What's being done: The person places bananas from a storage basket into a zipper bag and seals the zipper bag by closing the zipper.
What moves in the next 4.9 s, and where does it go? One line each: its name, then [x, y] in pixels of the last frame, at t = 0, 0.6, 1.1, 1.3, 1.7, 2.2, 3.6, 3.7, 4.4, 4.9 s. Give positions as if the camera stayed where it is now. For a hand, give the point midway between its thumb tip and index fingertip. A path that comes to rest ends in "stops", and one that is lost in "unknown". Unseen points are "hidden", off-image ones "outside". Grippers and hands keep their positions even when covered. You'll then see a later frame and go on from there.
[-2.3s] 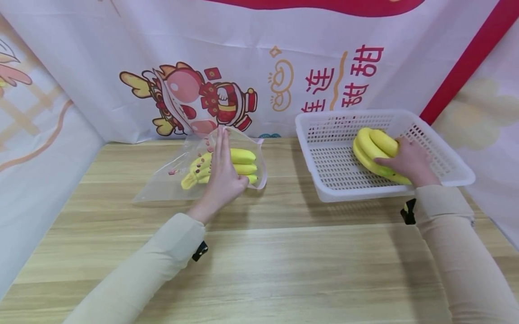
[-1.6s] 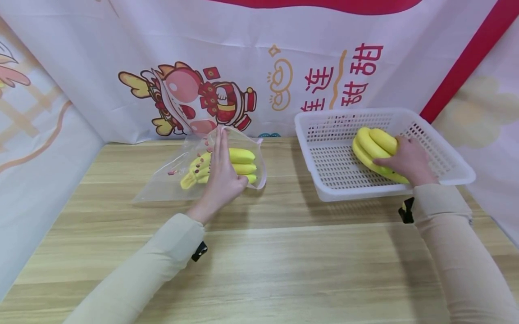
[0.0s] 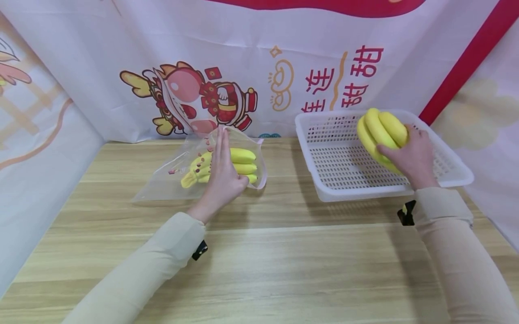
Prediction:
bunch of yellow bananas: [381, 136] [371, 125] [354, 119] [346, 119] [327, 124] [309, 136] [274, 165] [273, 164] [260, 167] [259, 168]
right hand: [386, 134] [378, 123] [359, 117] [354, 116] [340, 116] [322, 124] [284, 146] [282, 145] [267, 144] [264, 166]

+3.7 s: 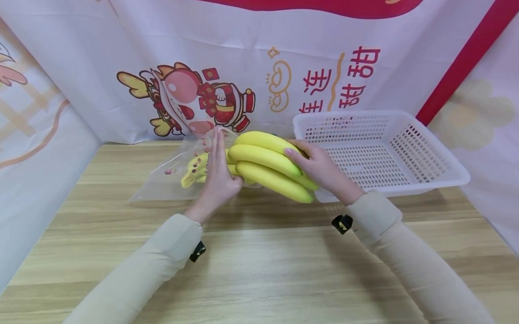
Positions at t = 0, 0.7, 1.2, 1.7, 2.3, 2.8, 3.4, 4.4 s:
bunch of yellow bananas: [271, 165] [258, 168] [257, 169] [250, 163] [247, 154] [243, 150] [239, 150] [233, 141]
bunch of yellow bananas: [203, 169] [203, 169] [203, 169] [203, 169] [203, 169] [203, 169] [191, 180] hidden
clear plastic zipper bag: [199, 168] [198, 169] [197, 169] [197, 169] [197, 167] [196, 166] [195, 162] [205, 148]
left hand: [226, 154] [228, 155] [228, 156] [229, 155] [227, 152] [226, 152] [228, 149] [216, 124]
right hand: [280, 146] [265, 145] [262, 166] [254, 158] [254, 159] [255, 149] [246, 151] [246, 146]

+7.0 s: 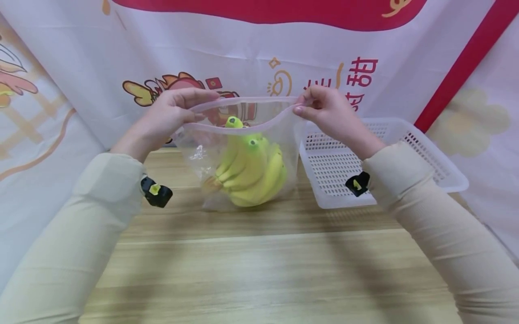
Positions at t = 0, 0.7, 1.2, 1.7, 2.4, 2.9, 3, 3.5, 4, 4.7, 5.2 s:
bunch of yellow bananas: [247, 164] [250, 162] [252, 160] [260, 159] [264, 159] [263, 161] stops
clear plastic zipper bag: [242, 153] [248, 151] [249, 150] [255, 151] [257, 152] [259, 155] [259, 155] [257, 155] stops
left hand: [208, 107] [207, 116] [209, 120] [218, 115] [222, 117] [222, 119] [222, 120] [218, 118] [208, 113] [209, 111] [197, 113]
right hand: [292, 110] [292, 104] [297, 104] [306, 98] [262, 87] [212, 109] [211, 110] [217, 116] [220, 116] [208, 118] [220, 120]

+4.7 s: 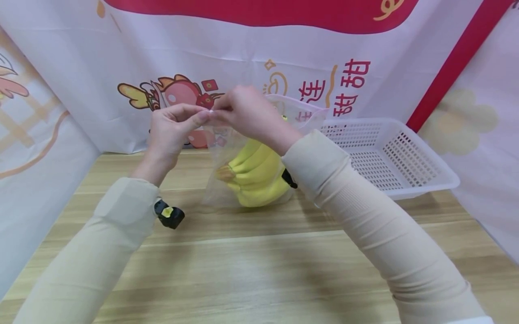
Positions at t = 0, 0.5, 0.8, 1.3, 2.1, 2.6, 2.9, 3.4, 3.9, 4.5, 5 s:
left hand: [206, 112] [195, 114] [193, 116] [213, 113] [205, 110] [200, 109] [199, 108] [198, 108] [195, 107] stops
right hand: [205, 119] [217, 121] [223, 120] [225, 123] [247, 117] [246, 114] [245, 113] [248, 113] [256, 111] [259, 110] [260, 108]

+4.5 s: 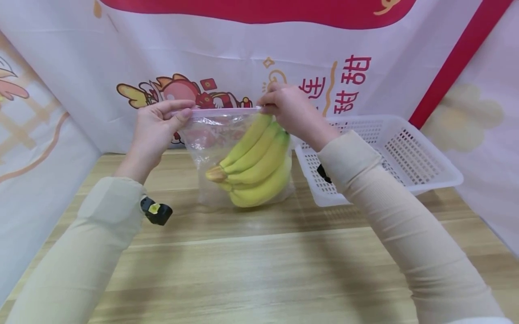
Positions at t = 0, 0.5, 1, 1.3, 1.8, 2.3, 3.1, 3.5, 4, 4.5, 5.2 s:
left hand: [191, 107] [190, 106] [186, 106] [184, 107] [184, 107] [185, 107] [187, 105] [186, 104] [184, 103] [180, 105] [175, 107]
right hand: [256, 109] [258, 106] [257, 109] [254, 108] [256, 107] [262, 109] [264, 110] [262, 110] [257, 113] [259, 111] [273, 111]

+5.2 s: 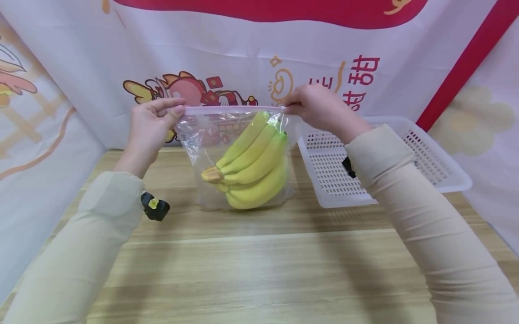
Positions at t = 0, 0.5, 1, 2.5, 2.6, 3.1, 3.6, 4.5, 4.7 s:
bunch of yellow bananas: [255, 195] [255, 196] [255, 195] [255, 195] [255, 195] [255, 194] [251, 200] [245, 202] [245, 201]
clear plastic zipper bag: [242, 157] [242, 157] [242, 156] [242, 157] [243, 157] [243, 154] [244, 162] [239, 167] [239, 166]
left hand: [181, 105] [183, 105] [181, 105] [181, 116] [180, 121] [199, 139] [209, 150] [205, 154] [205, 153]
right hand: [279, 110] [282, 109] [288, 108] [301, 110] [299, 111] [292, 120] [283, 130] [265, 158] [264, 159]

